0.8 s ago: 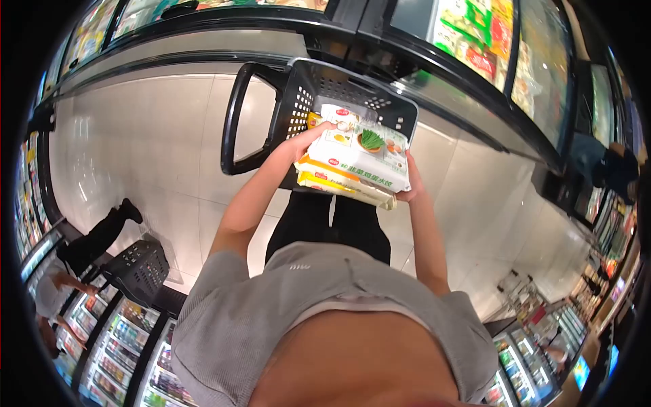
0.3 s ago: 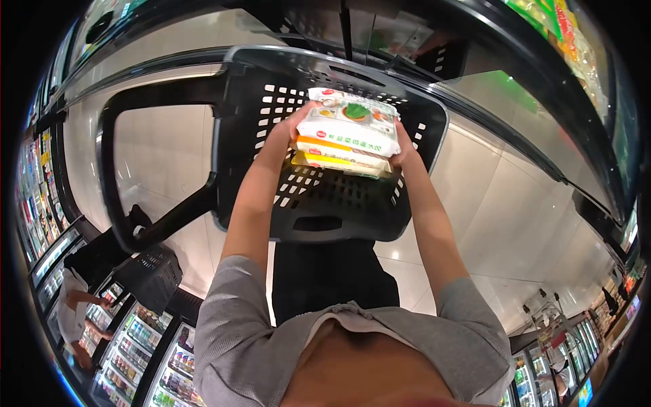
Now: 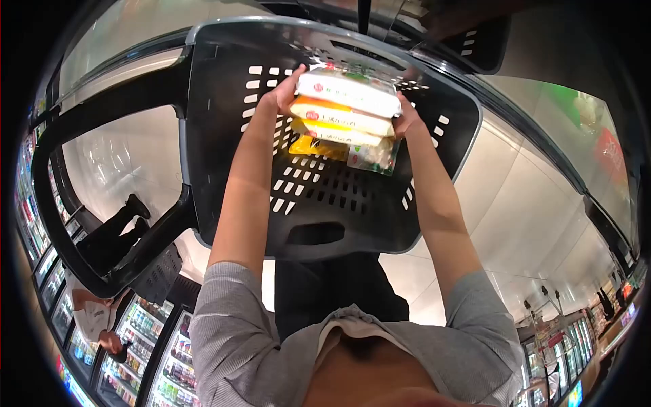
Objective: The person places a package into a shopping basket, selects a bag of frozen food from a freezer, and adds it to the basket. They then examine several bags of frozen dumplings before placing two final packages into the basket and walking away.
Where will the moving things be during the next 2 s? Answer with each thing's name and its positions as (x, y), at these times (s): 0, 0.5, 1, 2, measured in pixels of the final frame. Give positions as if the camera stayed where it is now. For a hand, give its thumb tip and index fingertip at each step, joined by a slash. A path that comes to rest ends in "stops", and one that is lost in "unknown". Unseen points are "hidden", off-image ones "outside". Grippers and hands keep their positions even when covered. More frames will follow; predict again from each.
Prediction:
stack of frozen dumpling packages: (344, 107) (342, 122) stops
gray shopping basket with black handle: (325, 142) (325, 142) (325, 142) (320, 170)
left hand: (306, 65)/(325, 84) (300, 165)/(300, 160) (181, 353)/(162, 341) (144, 364)/(90, 294)
right hand: (398, 89)/(378, 101) (408, 204)/(387, 207) (421, 305)/(409, 295) (343, 358)/(343, 343)

